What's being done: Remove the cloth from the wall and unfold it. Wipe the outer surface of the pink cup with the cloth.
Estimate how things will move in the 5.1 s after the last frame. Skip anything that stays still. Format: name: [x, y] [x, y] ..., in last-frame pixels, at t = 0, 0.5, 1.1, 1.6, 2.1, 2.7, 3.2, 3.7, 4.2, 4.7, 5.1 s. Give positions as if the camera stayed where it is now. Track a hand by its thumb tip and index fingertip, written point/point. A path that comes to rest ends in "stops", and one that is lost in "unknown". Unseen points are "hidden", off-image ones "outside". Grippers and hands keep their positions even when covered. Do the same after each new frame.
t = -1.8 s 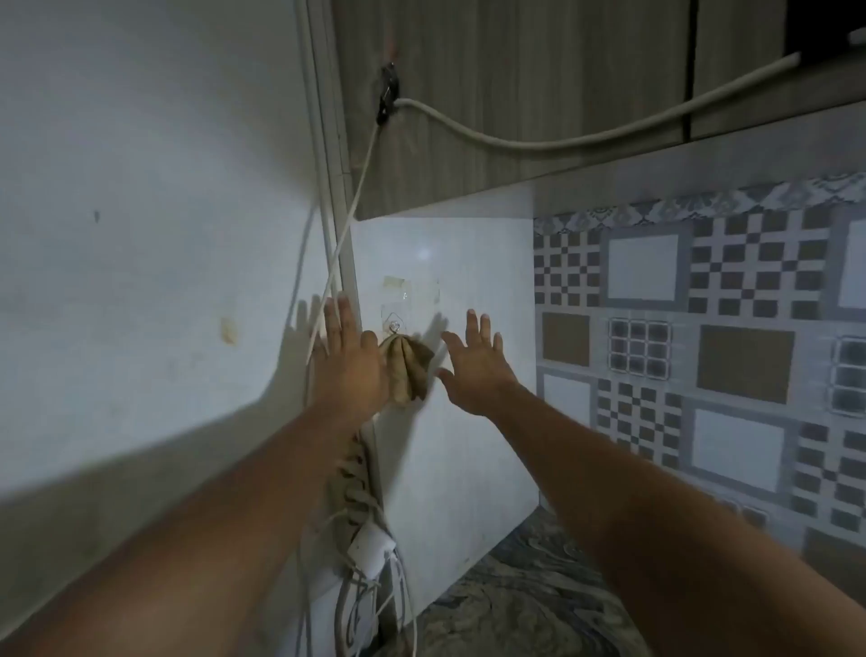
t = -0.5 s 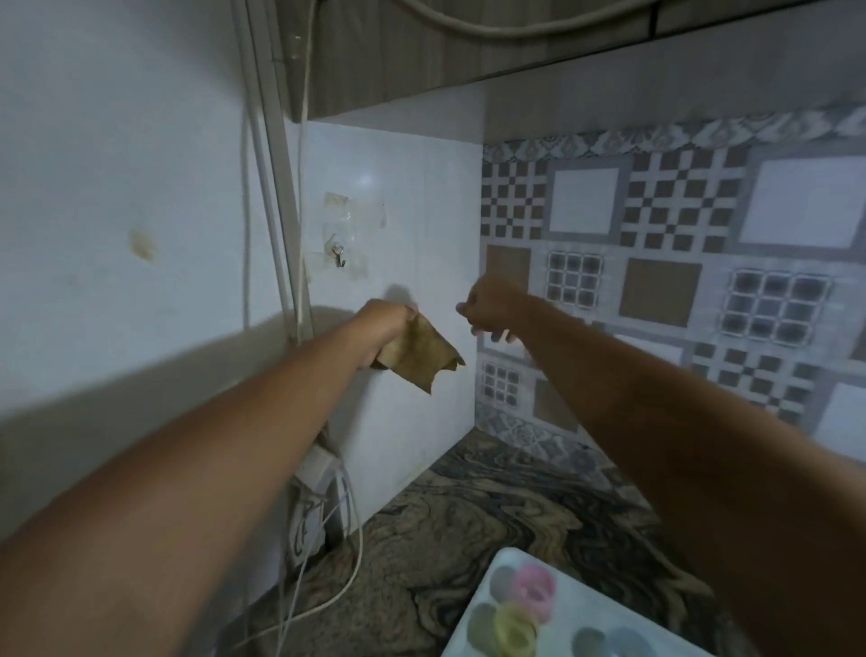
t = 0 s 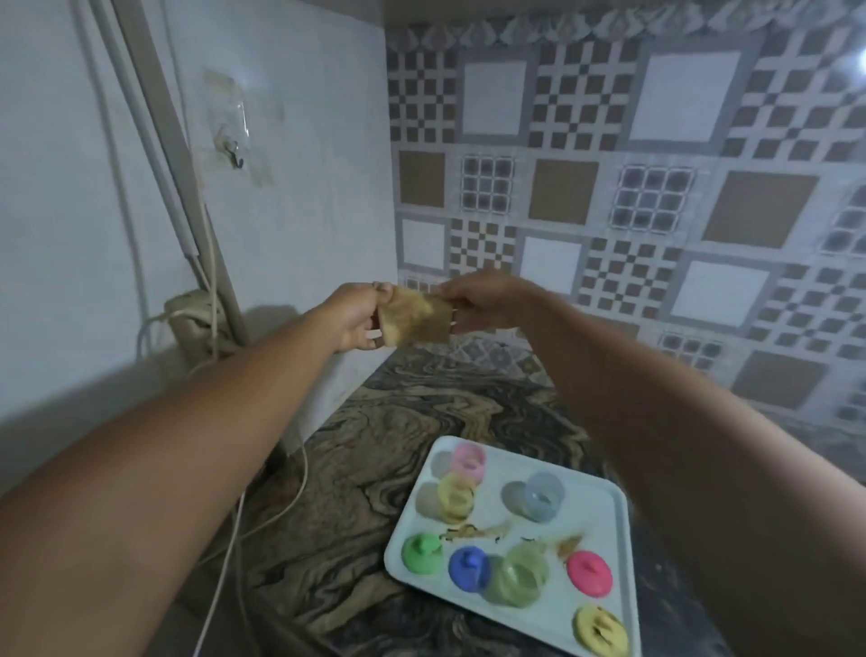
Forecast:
tan cloth: [414, 317] [467, 371] [487, 388] [489, 402] [478, 420] [501, 420] [507, 386] [533, 381] [532, 357] [536, 366] [544, 367]
pink cup: [468, 463] [468, 463] [468, 463] [468, 463] [468, 463] [468, 463] [489, 409] [504, 383] [509, 375] [508, 365] [512, 362]
left hand: [393, 290]/[398, 297] [454, 353]/[456, 357] [472, 364]/[483, 366] [478, 386]/[476, 384] [482, 396]/[476, 387] [455, 454]/[463, 453] [478, 390]/[486, 391] [496, 360]/[504, 350] [509, 349]/[511, 347] [501, 342]/[506, 341] [501, 338]/[511, 330]
right hand: [438, 296]/[435, 304] [496, 361]/[497, 349] [510, 373]/[511, 359] [513, 386]/[504, 374] [494, 417]/[496, 413] [510, 418]/[510, 418] [519, 399]/[507, 382] [493, 411]/[532, 361] [497, 397]/[539, 351] [497, 390]/[537, 349] [502, 388]/[538, 354]

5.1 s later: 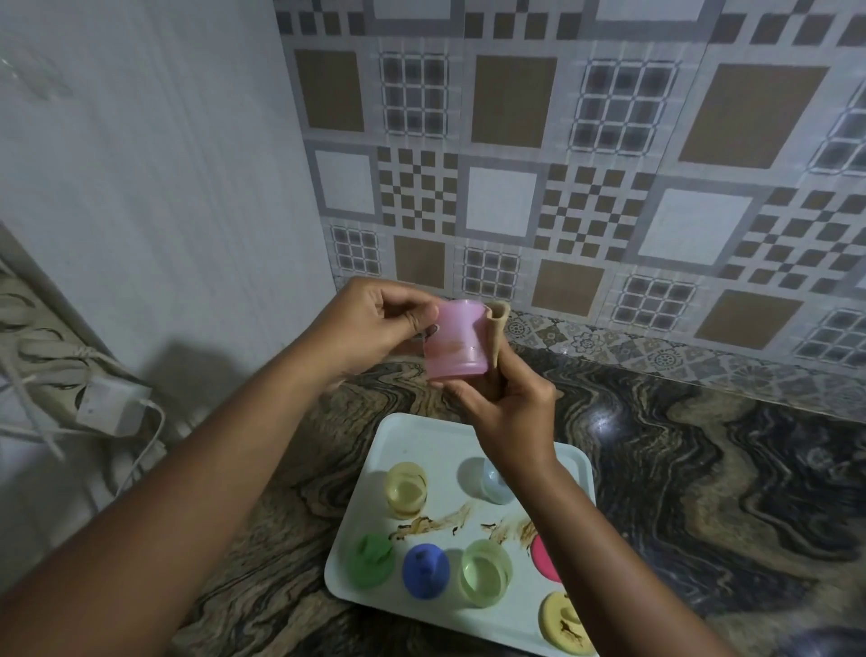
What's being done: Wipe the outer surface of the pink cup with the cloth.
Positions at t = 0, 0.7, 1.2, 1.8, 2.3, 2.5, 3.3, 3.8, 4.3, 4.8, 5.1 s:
tan cloth: [495, 339] [481, 322] [475, 311] [485, 338] [478, 337] [483, 329] [481, 333] [476, 332] [472, 329] [477, 328] [491, 329]
pink cup: [455, 339] [446, 336] [443, 328] [444, 338] [440, 342] [442, 336] [440, 341] [437, 337] [434, 340] [435, 338] [449, 334]
left hand: [435, 312]/[449, 301] [450, 301]/[453, 296] [431, 294]/[443, 280] [426, 318]/[436, 294] [425, 322]/[433, 303] [440, 310]/[447, 288] [426, 313]/[436, 301] [424, 308]/[426, 304] [425, 308]/[430, 302] [422, 304]/[431, 302] [429, 297]/[439, 291]
right hand: [443, 376]/[487, 324] [433, 371]/[480, 316] [436, 375]/[491, 295] [436, 379]/[480, 311] [433, 378]/[470, 322] [427, 376]/[479, 315] [424, 375]/[479, 312] [420, 372]/[473, 310] [420, 372]/[474, 309] [421, 369]/[469, 318] [430, 367]/[489, 303]

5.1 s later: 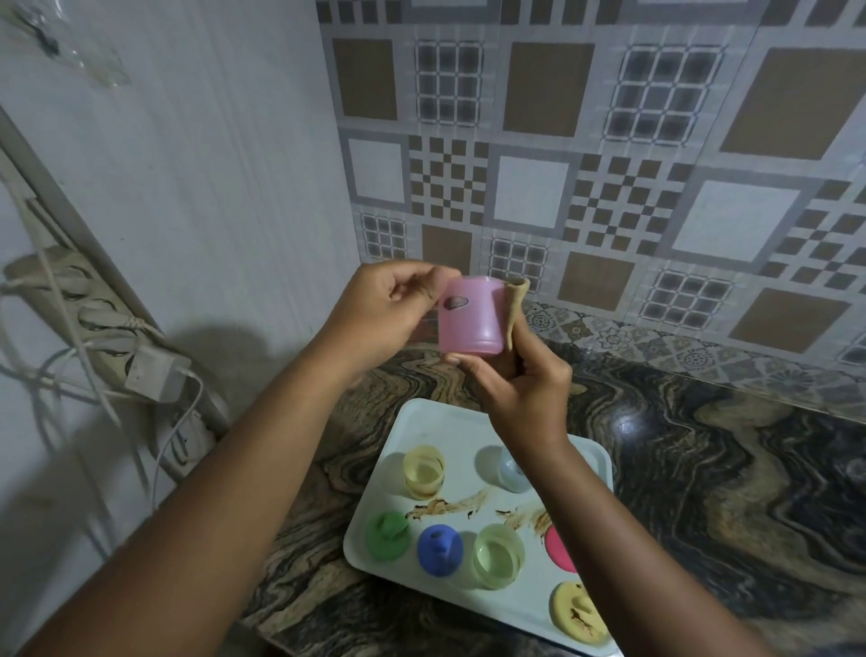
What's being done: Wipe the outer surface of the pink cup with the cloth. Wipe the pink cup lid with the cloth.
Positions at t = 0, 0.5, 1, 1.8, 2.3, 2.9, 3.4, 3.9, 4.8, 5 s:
tan cloth: [513, 314] [507, 302] [490, 292] [452, 363] [401, 346] [382, 369] [427, 353] [593, 448] [618, 521] [607, 485]
pink cup: [471, 316] [465, 307] [454, 310] [414, 298] [351, 369] [342, 405] stops
pink cup lid: [559, 549] [559, 549] [559, 549] [559, 549] [559, 549] [559, 549] [559, 549] [559, 549] [590, 523] [580, 489]
left hand: [453, 280]/[463, 275] [457, 267]/[466, 255] [456, 271]/[460, 268] [391, 283]/[398, 273] [346, 371]/[345, 377] [336, 417]/[333, 417] [397, 370]/[388, 356] [575, 505]/[574, 481] [586, 514]/[581, 498] [569, 479]/[575, 469]
right hand: [452, 349]/[512, 289] [453, 344]/[508, 287] [454, 330]/[492, 278] [456, 387]/[454, 360] [401, 369]/[408, 348] [387, 387]/[393, 371] [434, 364]/[433, 361] [600, 466]/[592, 455] [622, 535]/[614, 512] [613, 493]/[597, 476]

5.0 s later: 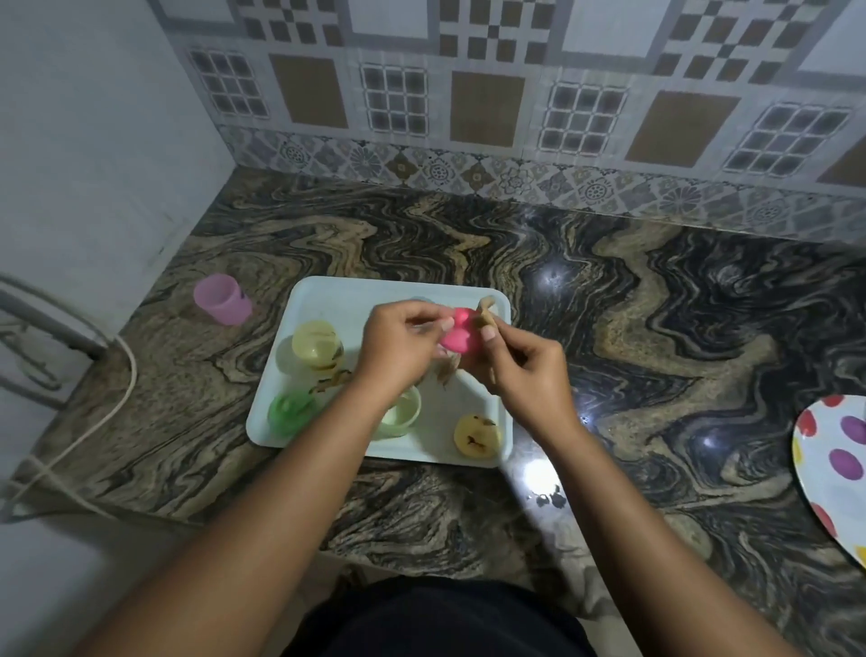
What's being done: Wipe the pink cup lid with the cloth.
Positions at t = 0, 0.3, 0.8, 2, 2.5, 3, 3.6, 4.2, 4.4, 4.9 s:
tan cloth: [484, 322] [417, 286] [345, 252] [337, 259] [331, 257] [309, 266] [316, 264] [334, 256] [319, 271] [323, 263]
pink cup lid: [457, 331] [393, 299] [321, 292] [315, 295] [313, 307] [284, 290] [289, 292] [315, 307] [293, 296] [301, 303]
left hand: [449, 324]/[453, 313] [372, 295]/[383, 294] [292, 292]/[307, 286] [294, 306]/[274, 270] [294, 316]/[284, 272] [269, 298]/[268, 264] [274, 299]/[263, 265] [283, 312]/[278, 277] [278, 304]/[274, 268] [280, 307]/[274, 267]
right hand: [489, 329]/[476, 316] [426, 291]/[407, 280] [359, 277]/[341, 261] [349, 281]/[334, 264] [347, 279]/[330, 268] [319, 295]/[310, 273] [328, 289]/[316, 269] [349, 282]/[334, 269] [330, 302]/[319, 280] [333, 278]/[321, 270]

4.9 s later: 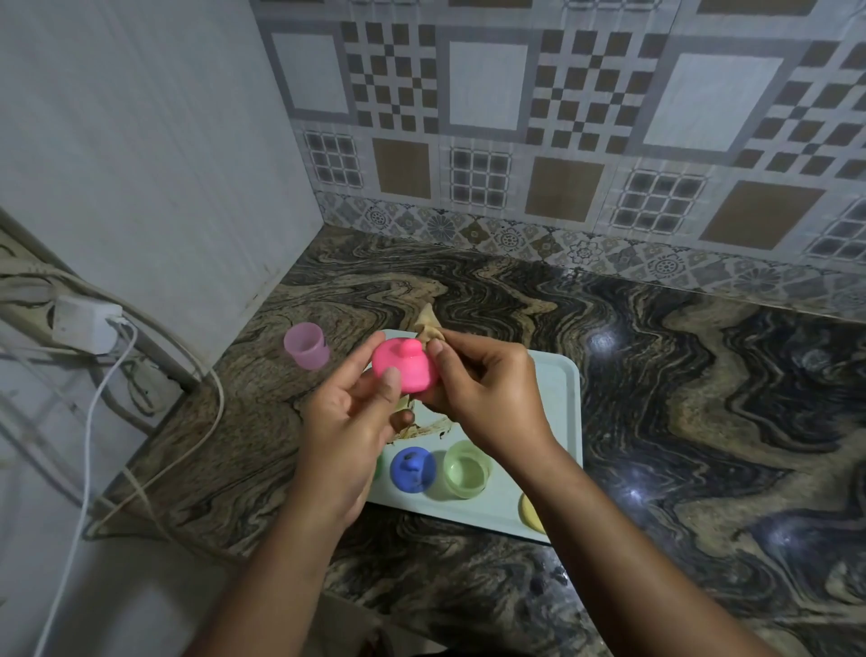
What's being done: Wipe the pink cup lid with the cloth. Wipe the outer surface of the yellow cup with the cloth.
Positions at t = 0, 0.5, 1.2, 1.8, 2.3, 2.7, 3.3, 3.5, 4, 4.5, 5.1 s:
tan cloth: [429, 329] [423, 328] [418, 334] [399, 327] [323, 299] [321, 303] [332, 298] [338, 286] [401, 339] [422, 366] [427, 335]
pink cup lid: [405, 364] [402, 369] [400, 373] [359, 370] [275, 325] [303, 335] [309, 337] [305, 334] [297, 338] [297, 338] hidden
yellow cup: hidden hidden hidden [395, 401] [395, 401] [395, 401] [395, 401] [395, 401] [395, 401] [394, 402] [394, 345]
left hand: [394, 369]/[387, 330] [376, 366]/[387, 333] [375, 367]/[388, 334] [349, 371]/[346, 348] [264, 323]/[259, 312] [296, 327]/[300, 322] [298, 335]/[296, 325] [298, 319]/[286, 301] [377, 405]/[385, 388] [375, 406]/[384, 404] [377, 310]/[380, 303]
right hand: [437, 344]/[425, 335] [430, 347]/[420, 333] [428, 350]/[417, 337] [403, 350]/[401, 326] [352, 325]/[323, 292] [338, 327]/[321, 303] [345, 309]/[338, 298] [348, 291]/[346, 285] [411, 344]/[405, 336] [433, 368]/[427, 359] [383, 406]/[431, 318]

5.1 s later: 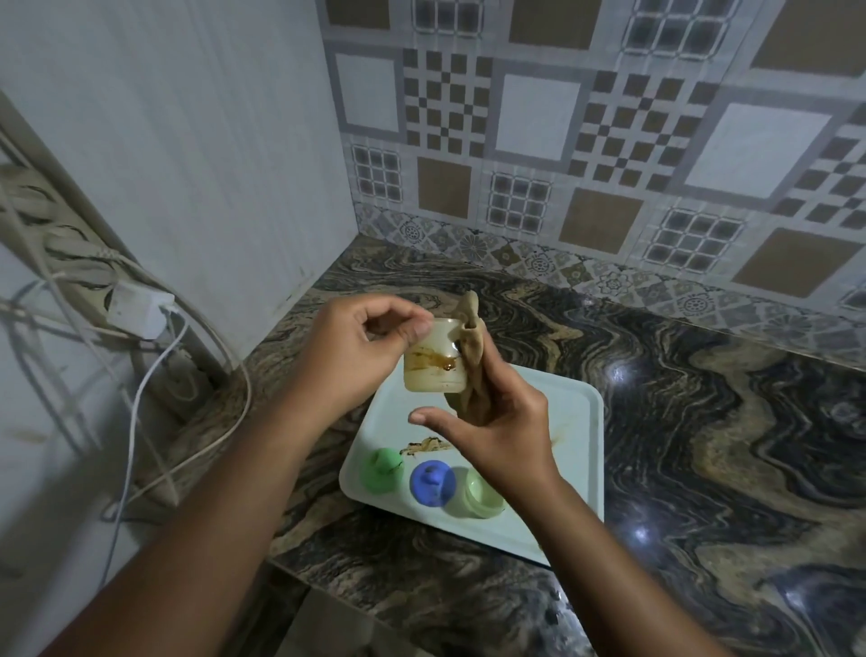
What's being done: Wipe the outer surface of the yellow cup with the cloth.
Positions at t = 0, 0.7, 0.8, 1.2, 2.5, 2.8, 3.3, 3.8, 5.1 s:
tan cloth: [471, 350] [502, 332] [502, 333] [494, 332] [481, 324] [492, 320] [484, 315] [486, 312] [473, 313]
yellow cup: [434, 356] [458, 342] [458, 336] [449, 345] [437, 331] [444, 321] [439, 321] [442, 316] [441, 339]
left hand: [429, 321]/[433, 315] [441, 302]/[451, 294] [428, 304]/[443, 297] [444, 303]/[448, 276] [422, 297]/[426, 290] [424, 278]/[435, 267] [422, 277]/[430, 263] [412, 272]/[425, 266] [446, 290]/[446, 290]
right hand: [424, 415]/[475, 333] [423, 382]/[493, 311] [425, 386]/[485, 317] [419, 385]/[479, 316] [412, 381]/[460, 317] [422, 368]/[464, 326] [413, 366]/[473, 291] [413, 363]/[475, 290] [404, 378]/[477, 296]

